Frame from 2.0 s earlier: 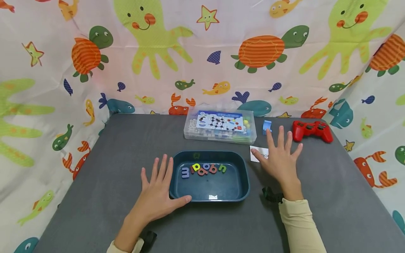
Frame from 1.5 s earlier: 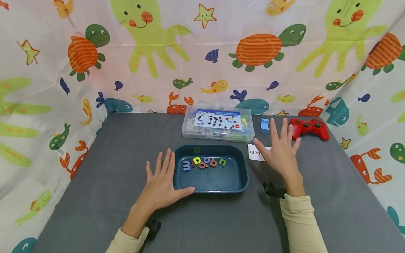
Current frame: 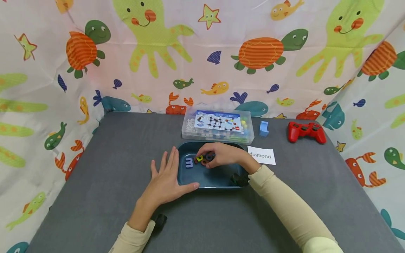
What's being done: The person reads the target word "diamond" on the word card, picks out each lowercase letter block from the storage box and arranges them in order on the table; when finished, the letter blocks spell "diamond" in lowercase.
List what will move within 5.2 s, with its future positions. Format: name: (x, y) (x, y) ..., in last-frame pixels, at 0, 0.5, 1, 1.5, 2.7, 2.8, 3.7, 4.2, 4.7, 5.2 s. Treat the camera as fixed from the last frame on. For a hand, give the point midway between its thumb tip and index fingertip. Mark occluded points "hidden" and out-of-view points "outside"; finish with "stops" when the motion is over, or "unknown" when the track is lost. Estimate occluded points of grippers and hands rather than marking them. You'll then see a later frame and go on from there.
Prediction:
orange letter d block: (204, 162) (205, 164) (205, 166) (201, 164) (199, 160) (199, 160) (219, 146) (249, 147) (259, 160) (258, 167)
right hand: (202, 161) (207, 166) (204, 163) (202, 162) (200, 159) (200, 157) (216, 146) (245, 146) (257, 160) (256, 168)

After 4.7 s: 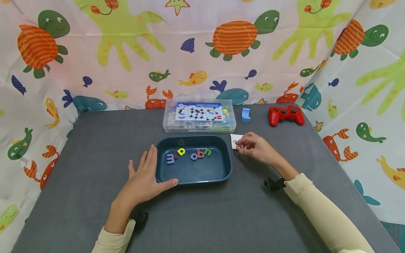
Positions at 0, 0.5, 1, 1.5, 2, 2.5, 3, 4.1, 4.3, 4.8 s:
dark red letter i block: (176, 155) (176, 155) (176, 155) (176, 155) (176, 155) (175, 155) (175, 155) (176, 152) (180, 149) (222, 129)
yellow letter a block: (182, 151) (182, 151) (182, 151) (182, 151) (182, 151) (182, 151) (182, 151) (174, 154) stops
right hand: (239, 148) (239, 156) (243, 124) (214, 101) (169, 133) (173, 153) (175, 156) (176, 152) (180, 145) (223, 127)

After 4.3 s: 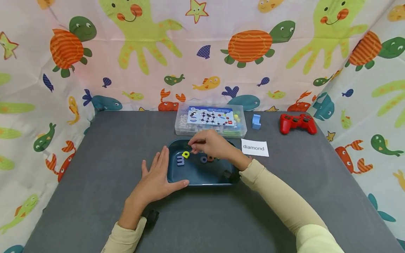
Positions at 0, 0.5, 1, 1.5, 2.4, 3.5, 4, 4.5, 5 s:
dark red letter i block: (193, 150) (234, 133) (258, 150) (255, 159) stops
right hand: (192, 147) (235, 132) (257, 150) (256, 160) (259, 141) (212, 122) (192, 138) (184, 154) (188, 161)

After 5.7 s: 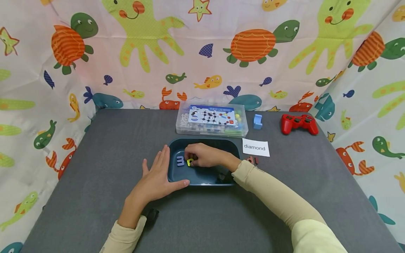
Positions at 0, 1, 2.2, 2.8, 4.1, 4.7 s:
yellow letter a block: (190, 162) (199, 151) (262, 150) (264, 158) stops
right hand: (190, 162) (198, 150) (261, 151) (264, 159) (261, 123) (234, 109)

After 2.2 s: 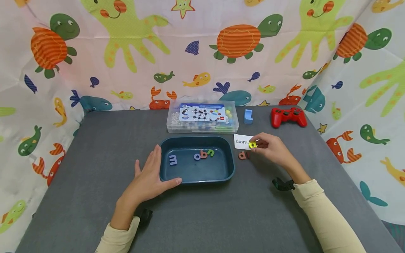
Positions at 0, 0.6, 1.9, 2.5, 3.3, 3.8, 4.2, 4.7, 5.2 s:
yellow letter a block: (252, 145) (255, 153) stops
right hand: (251, 146) (255, 154) (250, 118) (222, 105) (179, 121) (175, 137) (174, 147) (181, 151) (173, 154)

